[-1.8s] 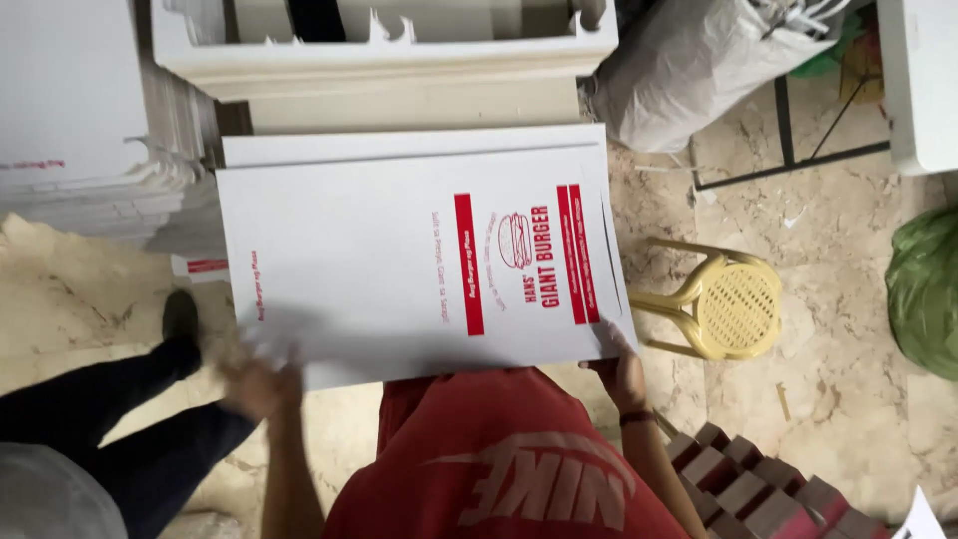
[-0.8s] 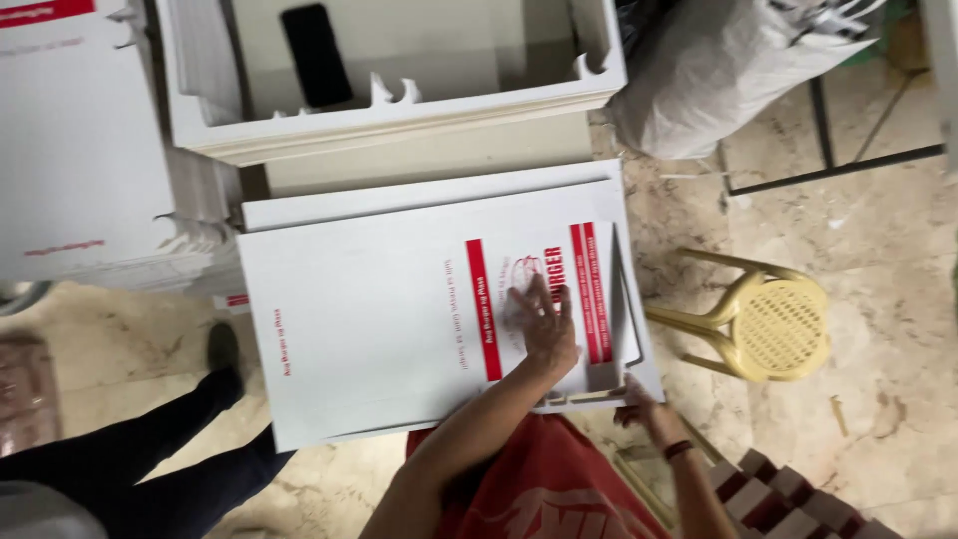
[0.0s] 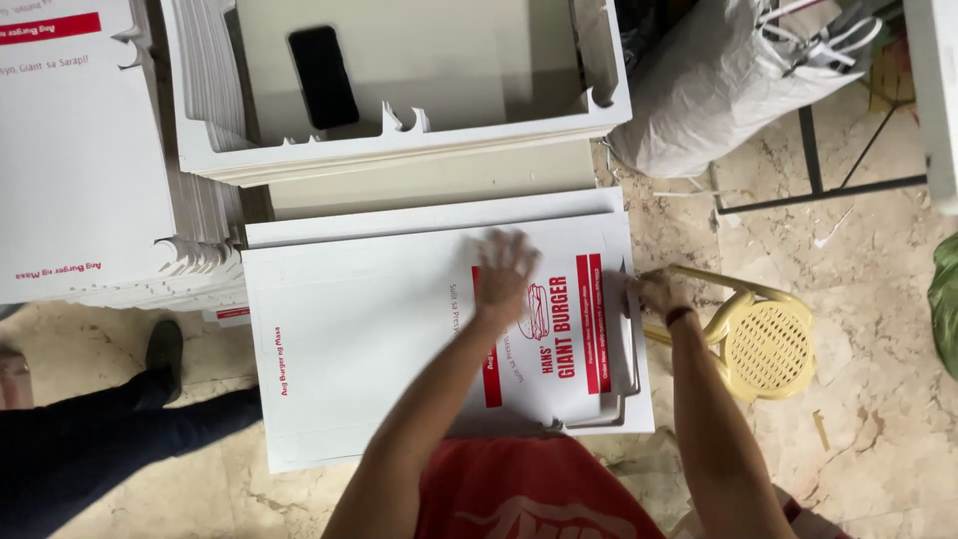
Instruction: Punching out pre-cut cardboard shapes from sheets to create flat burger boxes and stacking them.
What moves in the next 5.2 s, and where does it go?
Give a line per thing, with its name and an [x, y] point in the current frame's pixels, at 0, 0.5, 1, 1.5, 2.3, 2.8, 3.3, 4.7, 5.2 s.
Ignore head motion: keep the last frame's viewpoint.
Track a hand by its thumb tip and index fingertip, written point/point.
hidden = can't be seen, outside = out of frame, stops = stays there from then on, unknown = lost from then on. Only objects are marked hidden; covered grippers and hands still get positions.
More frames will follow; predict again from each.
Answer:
printed die-cut burger box sheets: [446, 341] [446, 336] [449, 336] [459, 341] [452, 326] [459, 323] stops
left hand: [532, 313]/[537, 254] [551, 314]/[568, 264] [557, 336]/[576, 270] [563, 323]/[579, 279] [437, 416]/[478, 400] [469, 420]/[497, 412] [488, 428]/[499, 402] [465, 415]/[503, 375] [463, 403]/[501, 377]
right hand: [620, 279]/[632, 282] [631, 263]/[630, 273] [585, 244]/[604, 228] [590, 266]/[606, 249] [478, 408]/[474, 424] [486, 412]/[478, 428] [486, 411]/[482, 422] [484, 410]/[473, 407] [472, 416]/[461, 449]

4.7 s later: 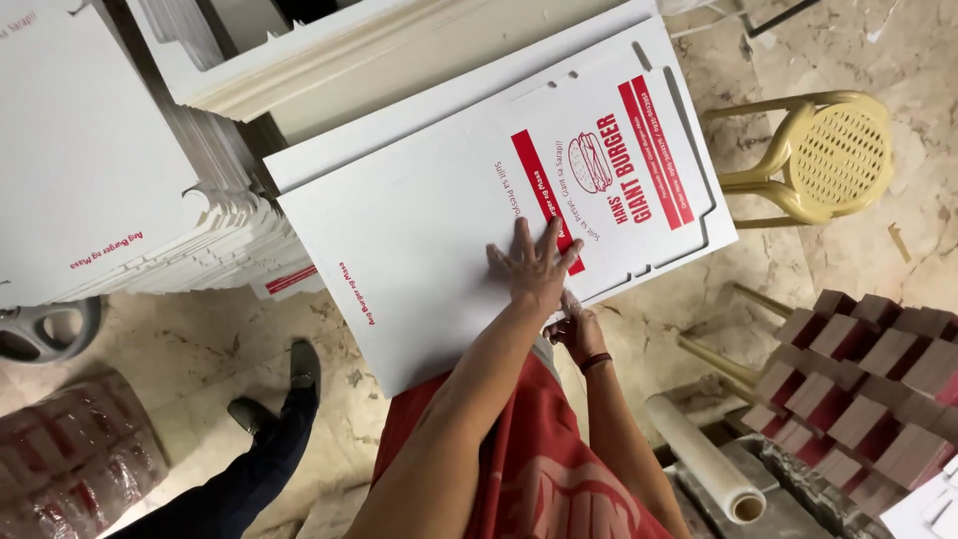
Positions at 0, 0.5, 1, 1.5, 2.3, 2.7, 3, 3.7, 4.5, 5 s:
printed die-cut burger box sheets: [509, 207] [514, 206] [525, 203] [517, 213] [514, 235] [522, 229] [525, 228] [518, 230] [602, 380] [587, 406]
left hand: [550, 294]/[579, 245] [544, 285]/[576, 250] [520, 298]/[556, 256] [466, 315]/[503, 283] [386, 356]/[430, 310] [396, 339]/[429, 320] [382, 337]/[420, 270] [409, 318]/[429, 264] [468, 364]/[459, 339] [438, 249]/[444, 231]
right hand: [563, 294]/[550, 296] [554, 298]/[552, 333] [553, 305]/[548, 334] [575, 318]/[569, 311] [401, 381]/[403, 402] [400, 388]/[401, 409] [384, 378]/[374, 381] [379, 395]/[367, 427] outside/[685, 528] unknown

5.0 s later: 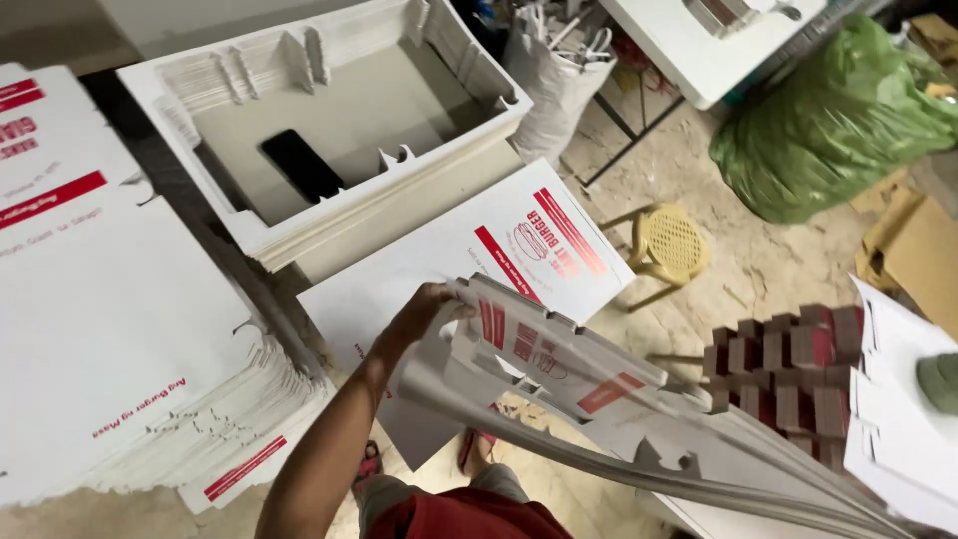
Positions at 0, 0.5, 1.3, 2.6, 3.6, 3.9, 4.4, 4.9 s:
printed die-cut burger box sheets: [629, 412] [618, 309] [487, 305] [478, 300] [490, 312] [493, 297] [486, 298] [501, 296]
left hand: [467, 329]/[466, 316] [446, 375]/[424, 364] [390, 370]/[329, 389] [614, 277]/[594, 243] [624, 284]/[601, 239] [630, 268]/[610, 233] [608, 273]/[594, 246] [449, 359]/[408, 388]

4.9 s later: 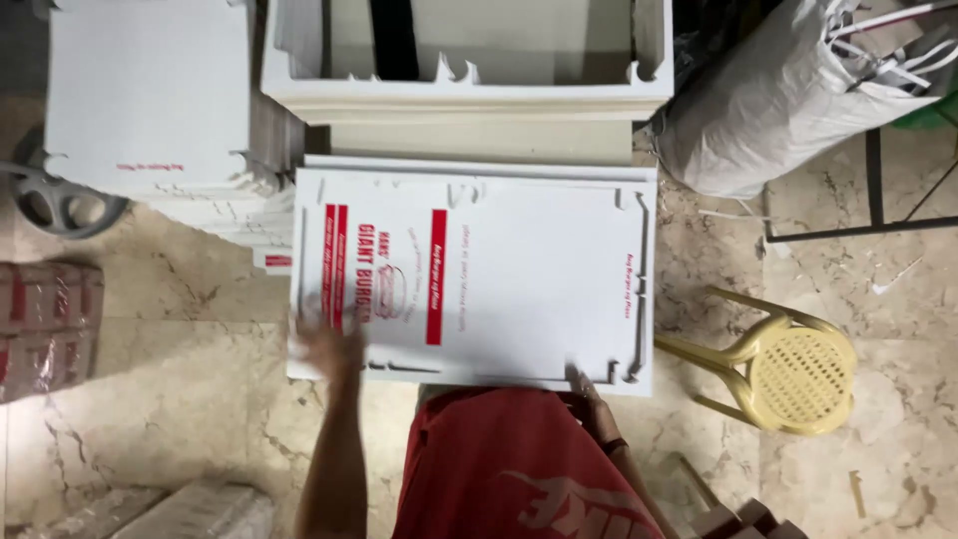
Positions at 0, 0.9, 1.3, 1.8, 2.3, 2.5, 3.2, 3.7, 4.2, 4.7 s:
printed die-cut burger box sheets: [472, 280] [449, 264] [457, 272] [463, 269] [461, 267] [456, 265] [452, 250] [471, 274] [459, 272] [454, 266]
left hand: [365, 296]/[325, 292] [349, 321]/[314, 270] [458, 354]/[486, 297] [451, 345]/[487, 298] [453, 340]/[492, 329] [440, 349]/[486, 361] [460, 360]/[493, 350] [383, 244]/[382, 239] [330, 190]/[331, 178] [315, 298]/[305, 297]
right hand: [583, 368]/[558, 375] [488, 355]/[491, 351] [478, 352]/[468, 370] [464, 354]/[446, 378] [455, 349]/[450, 373] [435, 345]/[451, 374] [460, 361]/[456, 364] [544, 411]/[534, 422] [649, 350]/[659, 344] [649, 283]/[662, 293]

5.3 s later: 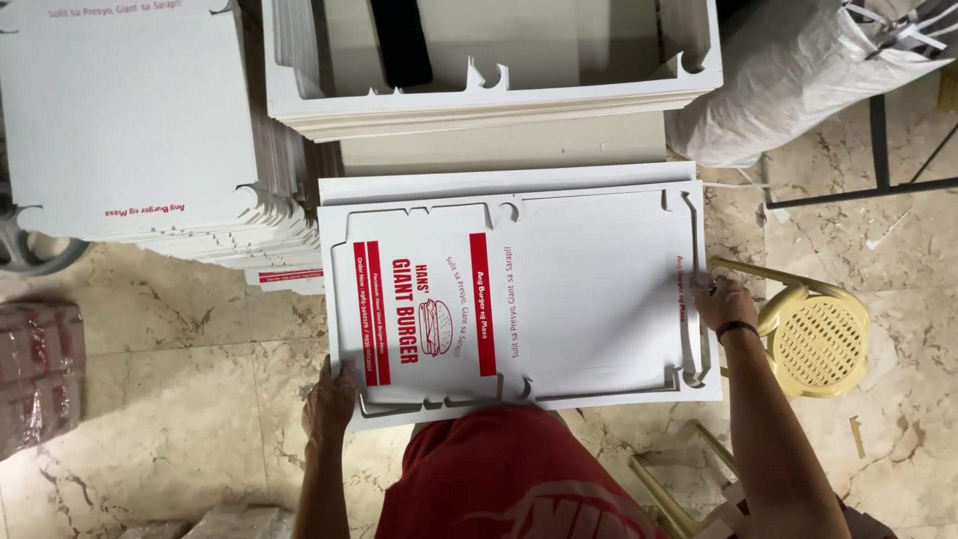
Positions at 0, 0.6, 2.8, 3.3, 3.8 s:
white cardboard offcut frame: [518, 299] [536, 308] [533, 223] [534, 154] outside
left hand: [347, 361]/[327, 356] [307, 364]/[303, 376] [163, 263]/[152, 256] [144, 51]/[127, 40] outside
right hand: [701, 289]/[711, 289] [761, 265]/[755, 271] unknown

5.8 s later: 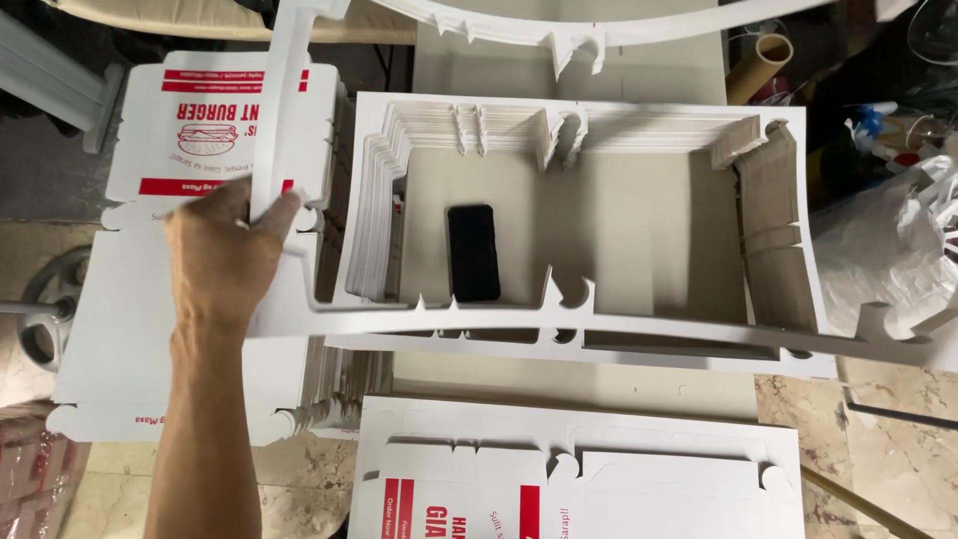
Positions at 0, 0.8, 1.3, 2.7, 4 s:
printed die-cut burger box sheets: [576, 502] [576, 502] [576, 502] [576, 502] outside
white cardboard offcut frame: [599, 180] [573, 233] [575, 238] [575, 243] [536, 242]
left hand: [298, 195]/[258, 239] [392, 370]/[377, 260] [383, 370]/[389, 345] [524, 116]/[534, 93] unknown
right hand: [896, 181]/[913, 204] [735, 333]/[742, 284] [706, 386]/[716, 379] [681, 394]/[683, 359] outside

